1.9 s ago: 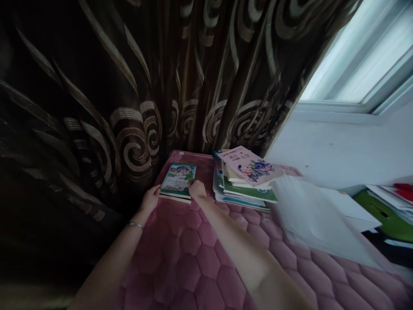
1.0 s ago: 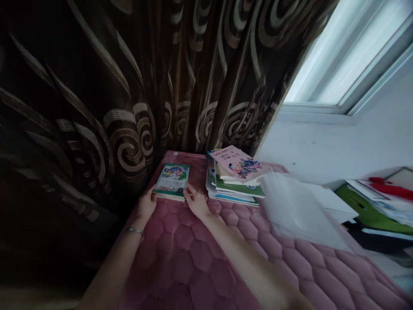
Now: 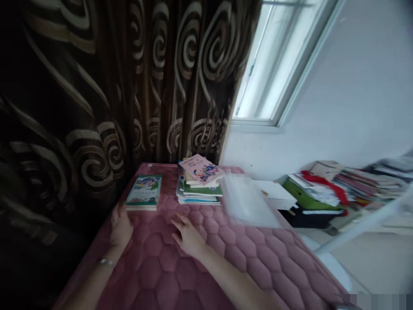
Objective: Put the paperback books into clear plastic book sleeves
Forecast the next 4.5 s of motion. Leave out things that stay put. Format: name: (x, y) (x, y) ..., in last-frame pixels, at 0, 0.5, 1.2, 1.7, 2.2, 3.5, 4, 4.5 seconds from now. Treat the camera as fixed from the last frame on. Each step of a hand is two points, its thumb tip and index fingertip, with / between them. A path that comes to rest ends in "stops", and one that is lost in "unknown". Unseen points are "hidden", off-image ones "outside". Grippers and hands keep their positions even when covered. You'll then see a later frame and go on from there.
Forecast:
clear plastic book sleeve: hidden hidden (246, 198) (253, 197) (208, 262) (215, 255) (223, 268) (227, 268)
left hand: (131, 217)/(129, 203) (194, 249)/(194, 237) (193, 250)/(195, 239) (194, 250)/(195, 239) (179, 237)/(183, 233) (172, 254)/(171, 244) (196, 274)/(195, 251) outside/(238, 277)
right hand: (176, 234)/(171, 219) (218, 248)/(210, 242) (247, 206)/(245, 201) (269, 203)/(261, 199) (220, 279)/(204, 269) (238, 244)/(245, 257) unknown

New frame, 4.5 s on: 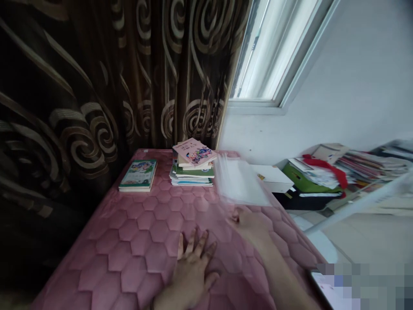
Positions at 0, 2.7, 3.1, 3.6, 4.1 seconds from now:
pink cartoon paperback: (194, 152) (212, 227) (208, 227) stops
clear plastic book sleeve: (208, 237) (202, 230) stops
left hand: (216, 276)/(217, 244) (185, 248)/(189, 225) (180, 242)/(185, 220) (190, 267)/(191, 224) (189, 269)/(192, 227)
right hand: (228, 212)/(231, 214) (221, 215)/(221, 222) (219, 216)/(221, 223) (221, 217)/(227, 226) (221, 219)/(228, 228)

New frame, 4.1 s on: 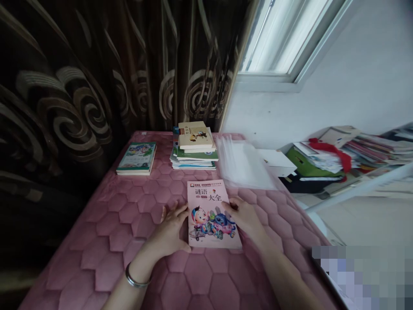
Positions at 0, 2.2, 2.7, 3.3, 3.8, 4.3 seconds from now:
pink cartoon paperback: (212, 213) (210, 214) (201, 241) (199, 259) (196, 259) (195, 243)
clear plastic book sleeve: (205, 214) (205, 214) (205, 214) (205, 214) (196, 216) (196, 211)
left hand: (190, 250)/(193, 210) (192, 234)/(191, 211) (173, 229)/(188, 213) (186, 239)/(194, 223) (208, 284)/(212, 269) (209, 272)/(213, 256)
right hand: (224, 203)/(231, 211) (220, 193)/(220, 194) (223, 242)/(222, 249) (218, 226)/(216, 235) (192, 183)/(192, 182) (196, 173)/(197, 173)

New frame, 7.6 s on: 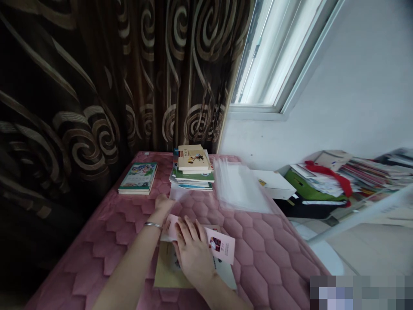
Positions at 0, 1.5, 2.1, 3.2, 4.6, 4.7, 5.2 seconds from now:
left hand: (178, 200)/(172, 199) (177, 212)/(175, 207) (178, 213)/(175, 208) (176, 212)/(171, 206) (175, 211)/(170, 208) stops
right hand: (174, 239)/(174, 224) (175, 237)/(174, 220) (178, 234)/(174, 221) (210, 212)/(217, 208) (217, 211)/(217, 216) (216, 211)/(217, 217) (216, 211)/(215, 214)

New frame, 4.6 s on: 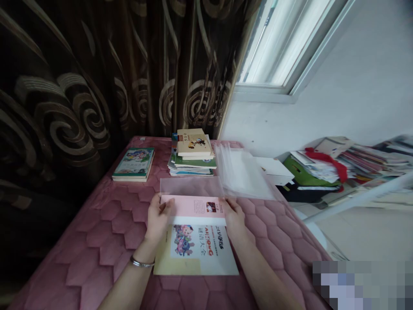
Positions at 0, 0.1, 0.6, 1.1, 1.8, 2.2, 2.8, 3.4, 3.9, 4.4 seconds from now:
left hand: (174, 200)/(169, 196) (173, 200)/(168, 196) (173, 199)/(169, 197) (174, 198)/(169, 194) (172, 197)/(170, 200) (170, 197)/(169, 200) (170, 197)/(169, 200) (170, 198)/(169, 201) (169, 198)/(168, 203) (170, 198)/(168, 205)

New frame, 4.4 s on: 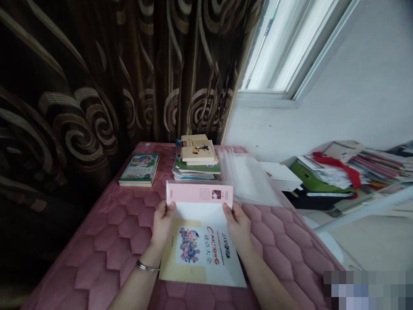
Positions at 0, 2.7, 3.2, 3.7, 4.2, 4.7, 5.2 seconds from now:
pink cartoon paperback: (201, 234) (200, 234) (200, 235) (201, 232) (212, 242) (200, 239) (197, 237)
clear plastic book sleeve: (200, 220) (200, 223) (200, 224) (200, 225) (214, 245) (202, 239) (199, 238)
left hand: (175, 203)/(173, 209) (186, 184)/(190, 178) (194, 183)/(195, 187) (182, 177)/(184, 180) (162, 216)/(164, 221) (154, 226)/(155, 227) (163, 230)/(162, 218)
right hand: (224, 205)/(222, 208) (223, 206)/(224, 211) (221, 217)/(224, 216) (235, 248)/(236, 254) (232, 211)/(235, 211) (199, 218)/(195, 208) (182, 258)/(182, 227)

